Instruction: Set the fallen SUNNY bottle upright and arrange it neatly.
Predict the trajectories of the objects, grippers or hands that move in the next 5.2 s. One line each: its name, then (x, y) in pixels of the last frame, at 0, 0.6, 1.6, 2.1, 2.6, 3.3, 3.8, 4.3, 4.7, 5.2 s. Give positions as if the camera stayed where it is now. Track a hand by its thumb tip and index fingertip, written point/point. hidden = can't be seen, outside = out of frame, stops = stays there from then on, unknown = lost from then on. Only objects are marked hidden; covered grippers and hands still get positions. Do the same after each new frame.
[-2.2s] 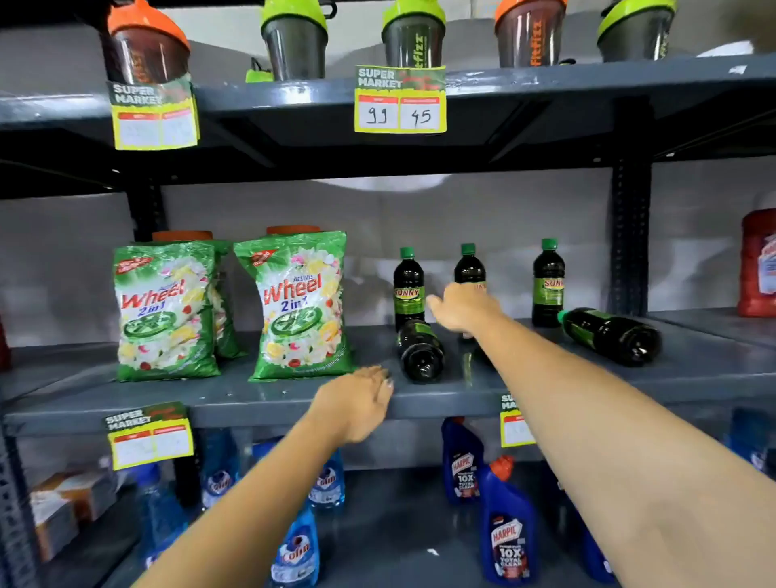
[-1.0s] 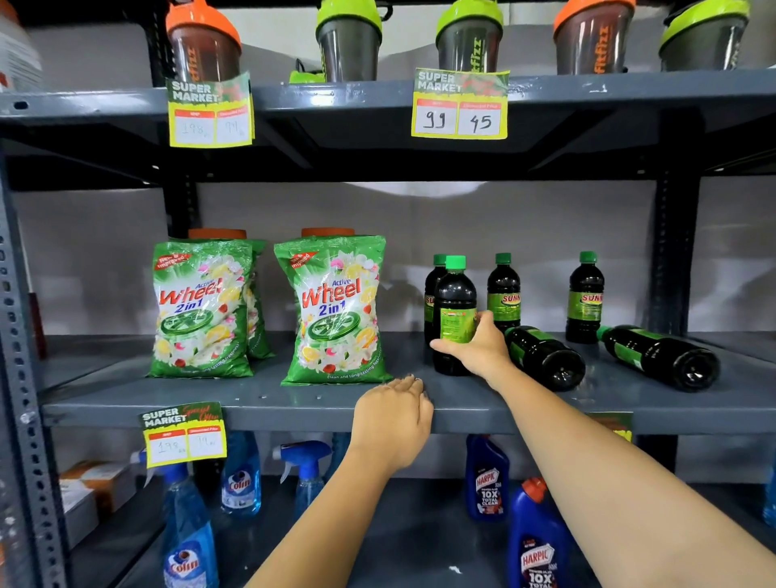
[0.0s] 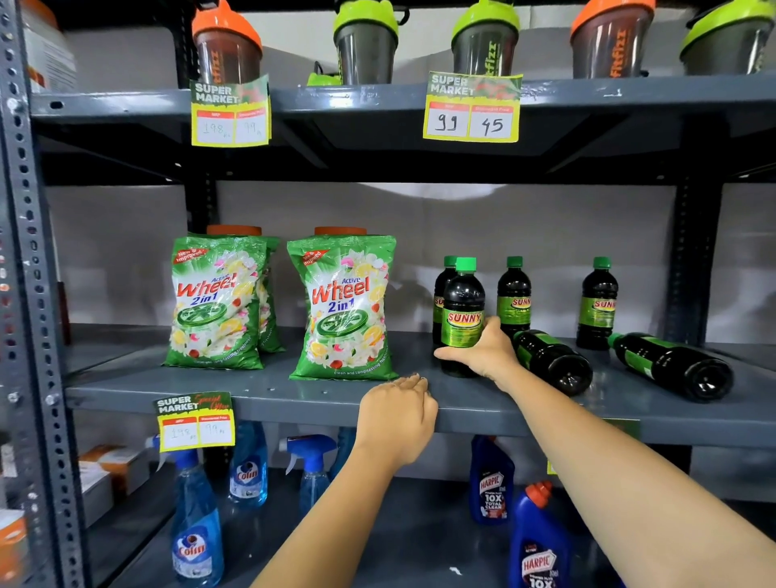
dark SUNNY bottle with green cap: (549, 360) (549, 360) (549, 360) (541, 340) (543, 320) (541, 320) (539, 320) (538, 320) (545, 324) (560, 335)
left hand: (428, 391)/(426, 376) (427, 390)/(426, 375) (554, 432)/(552, 398) (549, 417)/(542, 406) (549, 416)/(544, 403) (550, 415)/(550, 401) (549, 415)/(548, 401) stops
right hand: (434, 354)/(477, 328) (436, 358)/(465, 328) (564, 310)/(563, 322) (526, 324)/(550, 331) (520, 341)/(554, 315) (529, 345)/(548, 319) (529, 352)/(550, 317) (525, 350)/(544, 323) (533, 356)/(547, 330) (545, 373)/(561, 340)

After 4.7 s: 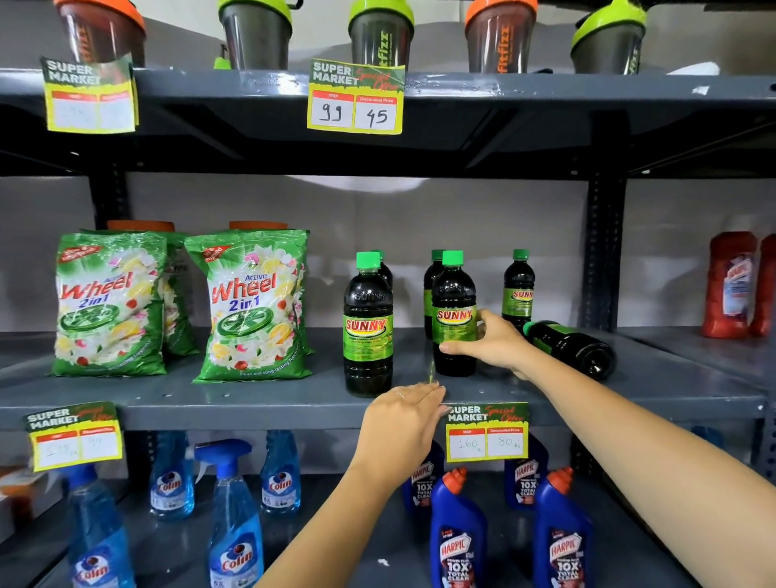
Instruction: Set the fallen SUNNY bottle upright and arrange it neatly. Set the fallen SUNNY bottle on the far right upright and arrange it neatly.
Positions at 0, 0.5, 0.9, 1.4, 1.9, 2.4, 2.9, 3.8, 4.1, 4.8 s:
dark SUNNY bottle with green cap: (570, 348) (570, 348) (570, 348) (585, 350) (568, 312) (563, 310) (560, 309) (572, 312) (597, 322) (603, 325)
left hand: (445, 406)/(443, 393) (445, 407)/(444, 392) (442, 394)/(449, 373) (553, 404)/(539, 381) (559, 403)/(541, 381) (557, 403)/(542, 380) (556, 402)/(541, 379) (558, 403)/(542, 378) (560, 401)/(543, 379) (509, 365)/(495, 348)
right hand: (440, 348)/(460, 321) (443, 364)/(466, 330) (572, 269)/(568, 280) (553, 329)/(570, 345) (535, 331)/(559, 311) (542, 339)/(558, 310) (546, 346)/(557, 309) (547, 352)/(562, 326) (572, 367)/(579, 333) (583, 375)/(598, 323)

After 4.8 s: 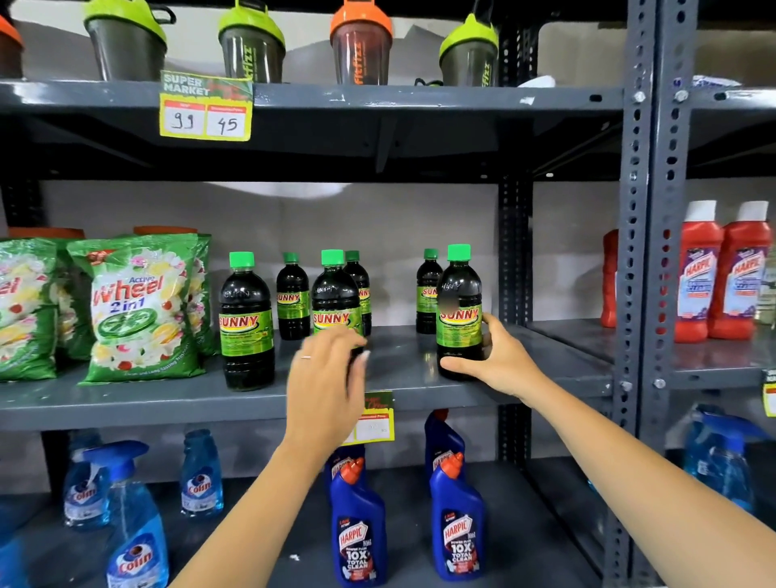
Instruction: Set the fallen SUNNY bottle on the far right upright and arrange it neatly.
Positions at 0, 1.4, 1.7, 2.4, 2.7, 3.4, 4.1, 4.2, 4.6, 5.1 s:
left hand: (359, 353)/(349, 338) (294, 338)/(255, 319) (265, 367)/(204, 334) (272, 377)/(236, 361) (274, 378)/(234, 367) (269, 379)/(226, 353) (363, 377)/(339, 363) (363, 379)/(340, 365) (364, 381)/(342, 367) (364, 380)/(345, 356)
right hand: (443, 361)/(469, 314) (480, 313)/(501, 290) (340, 359)/(379, 323) (327, 378)/(353, 343) (329, 377)/(352, 343) (334, 373)/(365, 333) (438, 369)/(473, 335) (439, 369)/(471, 334) (438, 370)/(469, 332) (432, 370)/(476, 328)

